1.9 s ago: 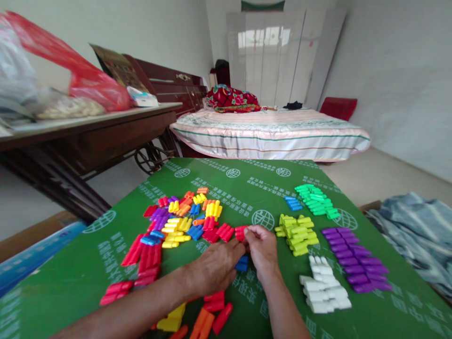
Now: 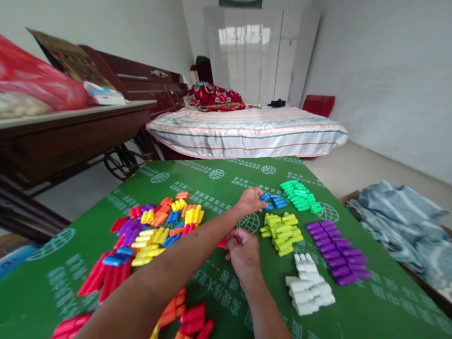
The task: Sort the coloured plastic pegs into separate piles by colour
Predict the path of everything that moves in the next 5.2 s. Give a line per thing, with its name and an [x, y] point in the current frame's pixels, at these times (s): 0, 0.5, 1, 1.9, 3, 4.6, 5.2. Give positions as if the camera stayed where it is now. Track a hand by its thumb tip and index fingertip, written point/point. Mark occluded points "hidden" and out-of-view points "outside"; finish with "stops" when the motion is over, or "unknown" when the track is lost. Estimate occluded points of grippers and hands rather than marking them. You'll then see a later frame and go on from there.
blue peg block: [170, 242] [170, 242] [170, 242] hidden [174, 248] [272, 192] [271, 196]
left hand: [268, 206]/[264, 200] [266, 203]/[264, 198] [265, 197]/[262, 195] [248, 197]/[250, 197] [172, 261]/[175, 245] [275, 186]/[272, 182] [257, 191]/[257, 189]

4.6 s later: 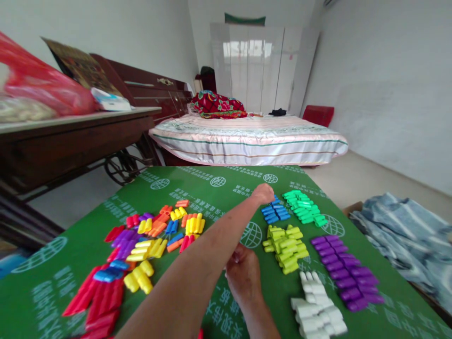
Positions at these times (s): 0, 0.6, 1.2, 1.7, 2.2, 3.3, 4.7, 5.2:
red three-peg block: [210, 259] [210, 259] [210, 259] [210, 259] [210, 259] [210, 259] [217, 291] [209, 299]
left hand: [279, 195]/[276, 192] [260, 201]/[260, 199] [163, 245]/[166, 245] outside/[144, 329] outside [184, 301]/[190, 292] [214, 303]/[219, 282] [202, 310]/[214, 281]
right hand: [224, 255]/[219, 259] [224, 256]/[220, 258] [225, 261]/[223, 261] [225, 264]/[226, 261] [224, 264]/[225, 262] unknown

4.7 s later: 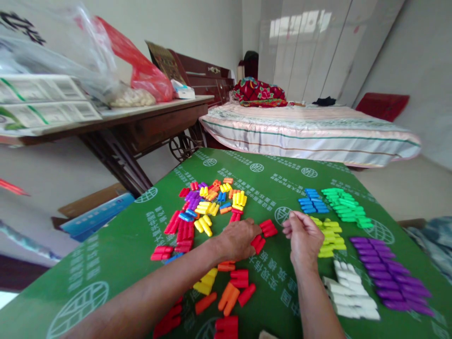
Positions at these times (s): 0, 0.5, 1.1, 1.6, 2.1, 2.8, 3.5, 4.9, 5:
red three-peg block: [258, 244] [253, 246] [253, 246] [258, 251] [283, 267] [304, 276] stops
red three-peg block: [268, 229] [268, 229] [268, 229] [268, 229] [268, 229] [268, 229] [270, 231] [287, 242] [289, 243]
left hand: [255, 251]/[258, 240] [246, 253]/[254, 238] [234, 246]/[239, 231] [257, 259]/[258, 248] [282, 276]/[284, 266] [302, 287]/[302, 278] [272, 237]/[268, 230] [287, 251]/[283, 240] [294, 254]/[283, 240]
right hand: [291, 213]/[290, 213] [287, 214]/[287, 214] [254, 233]/[251, 236] [319, 217]/[305, 215] [329, 218]/[312, 215] [335, 220]/[315, 217] [365, 226]/[337, 221] [347, 223]/[324, 218] [346, 223]/[323, 218]

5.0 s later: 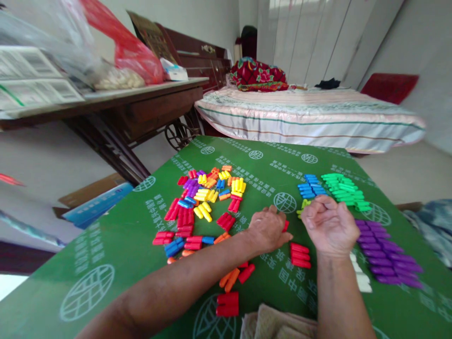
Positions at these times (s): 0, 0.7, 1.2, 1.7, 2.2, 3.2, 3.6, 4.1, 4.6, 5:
red three-peg block: [285, 226] [293, 230] [300, 235] stops
red two-peg block: [239, 261] [239, 261] [239, 261] [239, 261] [239, 261] [247, 262] [245, 258] [271, 275] [288, 275] [290, 273]
left hand: [291, 237]/[281, 224] [296, 237]/[287, 231] [295, 239]/[294, 237] [297, 242]/[295, 239] [266, 221]/[268, 213] [246, 269]/[244, 264] [241, 264]/[243, 257] [268, 283]/[268, 275] [285, 283]/[286, 275] [287, 278]/[290, 270]
right hand: [344, 205]/[321, 201] [364, 207]/[337, 202] [382, 211]/[351, 203] [377, 211]/[347, 203] [367, 210]/[339, 203] [341, 205]/[320, 201] stops

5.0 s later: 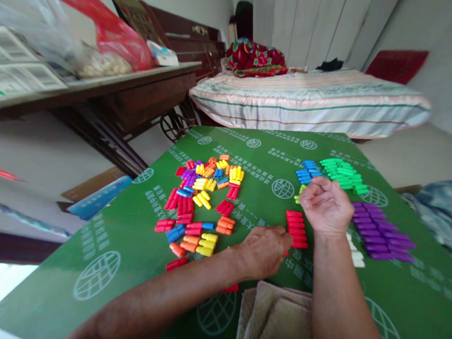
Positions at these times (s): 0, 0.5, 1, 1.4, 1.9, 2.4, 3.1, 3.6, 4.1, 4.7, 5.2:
single red peg: [262, 274] [262, 274] [262, 274] [262, 274] [262, 274] [272, 270] [309, 264] [305, 261] [302, 258] stops
red H-shaped peg block: [230, 288] [230, 288] [230, 288] [230, 288] [230, 288] [230, 288] [230, 288] [230, 288] [230, 288] [234, 290] [277, 222]
left hand: [282, 257]/[286, 251] [280, 254]/[285, 250] [282, 254]/[284, 247] [282, 253]/[284, 248] [275, 253]/[276, 246] [269, 277]/[267, 277] [300, 268]/[295, 266] [303, 260]/[298, 259] [232, 229]/[227, 233] [230, 301]/[233, 295] [277, 230]/[273, 224]
right hand: [336, 184]/[317, 182] [336, 184]/[316, 183] [335, 184]/[315, 183] [334, 184]/[314, 183] [336, 184]/[316, 183] [335, 183]/[315, 182] [351, 184]/[328, 182] [345, 184]/[325, 183] [343, 185]/[322, 184] [338, 186]/[318, 184] [335, 184]/[315, 182]

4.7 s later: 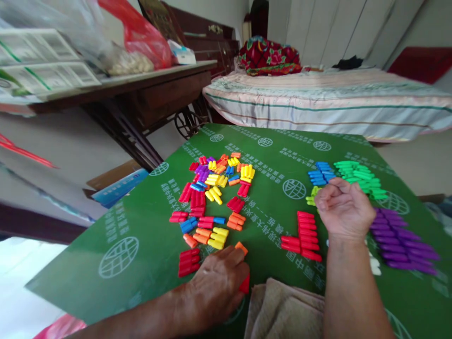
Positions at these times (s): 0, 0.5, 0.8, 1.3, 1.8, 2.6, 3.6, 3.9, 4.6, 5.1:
red H-shaped peg block: [244, 282] [288, 220] [292, 223] [292, 228] [293, 234] stops
red two-peg block: [206, 222] [206, 222] [206, 222] [206, 222] [206, 222] [206, 222] [206, 222] [208, 229] [246, 220] [274, 206]
single blue peg: [220, 220] [220, 220] [220, 220] [220, 220] [220, 220] [220, 220] [220, 220] [218, 226] [258, 216] [287, 200]
left hand: [239, 292]/[242, 286] [287, 228]/[284, 222] [293, 229]/[285, 226] [289, 231]/[290, 231] [288, 236]/[290, 237] [213, 247]/[217, 245] [187, 251]/[192, 247] [198, 232]/[207, 229] [242, 228]/[245, 222] [272, 213]/[272, 210]
right hand: [357, 186]/[335, 184] [353, 185]/[332, 182] [352, 184]/[330, 182] [348, 184]/[328, 182] [348, 185]/[327, 183] [345, 188]/[325, 186] [333, 191]/[320, 187] [332, 191]/[318, 188] [335, 185]/[317, 184] [300, 189]/[295, 187]

